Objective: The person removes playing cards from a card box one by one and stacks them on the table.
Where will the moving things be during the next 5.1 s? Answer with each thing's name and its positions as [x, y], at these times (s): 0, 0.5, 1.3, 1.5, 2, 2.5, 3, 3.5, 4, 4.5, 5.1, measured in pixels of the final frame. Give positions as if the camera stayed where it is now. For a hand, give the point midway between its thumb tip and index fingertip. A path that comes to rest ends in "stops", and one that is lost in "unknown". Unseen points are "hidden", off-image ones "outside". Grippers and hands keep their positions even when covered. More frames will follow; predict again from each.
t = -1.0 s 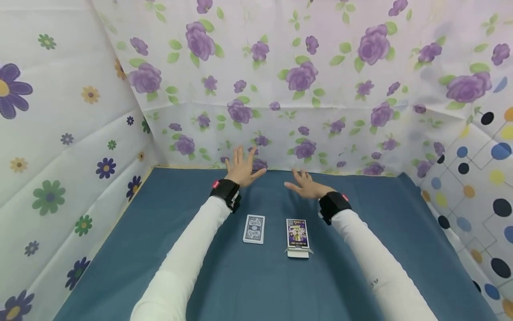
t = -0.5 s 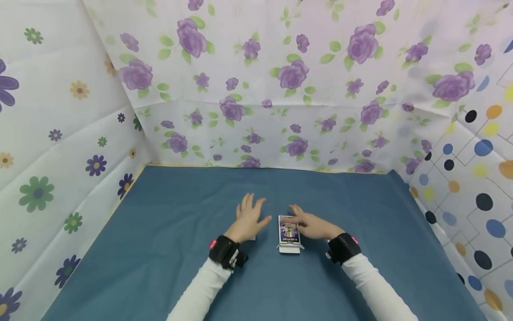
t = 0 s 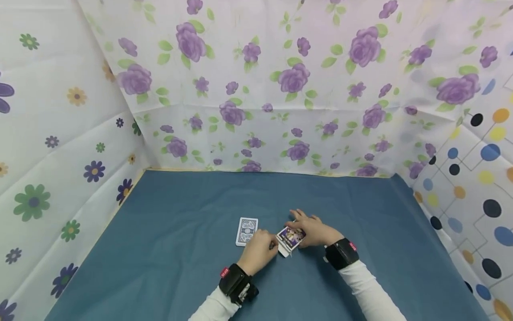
purple card box: [289, 238] [293, 233] [287, 228] [285, 228] [291, 225] [291, 227] [291, 228] [290, 229] [288, 231] stops
blue-backed playing card: hidden hidden hidden hidden [257, 217] [237, 214] [238, 219] [244, 224] [247, 224] [244, 220] [244, 220]
left hand: [275, 244] [277, 232] [270, 229] [269, 229] [247, 220] [226, 222] [228, 234] [233, 237] [241, 232] [267, 235] [261, 236]
right hand: [288, 233] [290, 231] [282, 226] [280, 225] [285, 224] [287, 225] [288, 226] [286, 227] [284, 229] [278, 231] [277, 232]

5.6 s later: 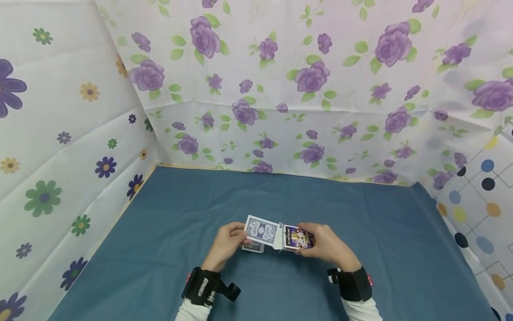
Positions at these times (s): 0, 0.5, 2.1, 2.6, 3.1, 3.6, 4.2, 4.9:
blue-backed playing card: [261, 230] [250, 235] [254, 225] [254, 225] hidden hidden hidden hidden
blue-backed playing card: hidden hidden hidden hidden [272, 254] [276, 260] [258, 245] [250, 240]
left hand: [246, 227] [241, 219] [272, 234] [278, 238] [274, 235] [272, 233] [245, 223] [243, 217]

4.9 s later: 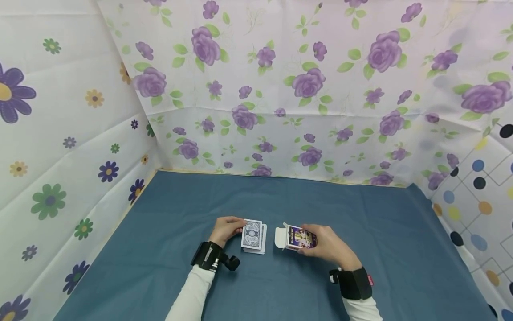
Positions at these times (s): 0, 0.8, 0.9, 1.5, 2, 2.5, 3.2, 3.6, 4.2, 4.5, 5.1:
blue-backed playing card: hidden hidden hidden hidden hidden [279, 237] [271, 234] [272, 232] [250, 231] [251, 235] [252, 237]
left hand: [243, 219] [246, 223] [246, 223] [267, 229] [279, 238] [275, 237] [258, 226] [258, 230] [239, 217] [243, 218] [246, 220]

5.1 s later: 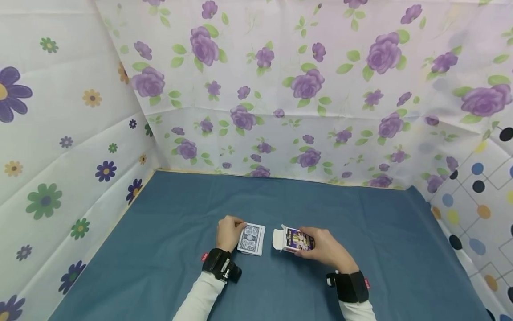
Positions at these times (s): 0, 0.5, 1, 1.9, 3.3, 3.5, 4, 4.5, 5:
blue-backed playing card: hidden hidden hidden hidden [282, 243] [277, 240] [270, 229] [257, 235] [255, 237]
left hand: [243, 220] [245, 221] [245, 222] [276, 238] [270, 240] [261, 234] [249, 220] stops

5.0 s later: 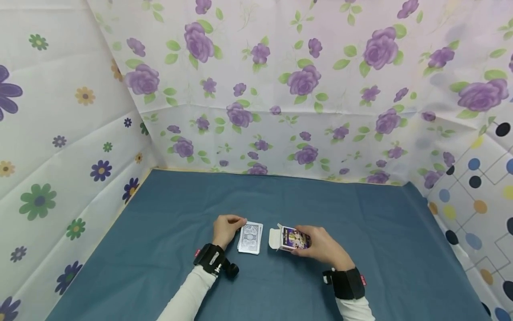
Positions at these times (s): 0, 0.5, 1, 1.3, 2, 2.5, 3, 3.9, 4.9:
blue-backed playing card: hidden hidden hidden hidden hidden [275, 239] [273, 234] [255, 231] [245, 235]
left hand: [243, 218] [244, 218] [244, 215] [268, 228] [275, 242] [272, 238] [268, 237] [244, 221] [237, 225]

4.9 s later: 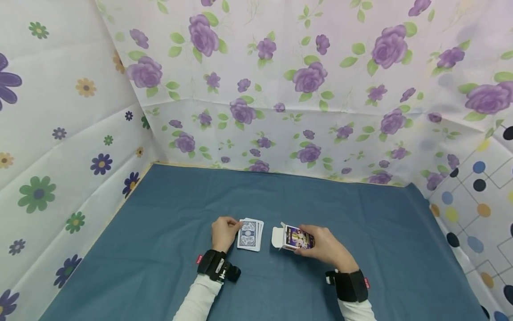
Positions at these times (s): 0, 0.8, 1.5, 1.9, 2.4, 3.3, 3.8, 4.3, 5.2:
blue-backed playing card: hidden hidden hidden [278, 238] [273, 236] [271, 229] [268, 229] [249, 231] [248, 232]
left hand: [238, 222] [251, 221] [276, 240] [276, 239] [266, 233] [261, 227] [254, 227] [241, 218] [241, 219]

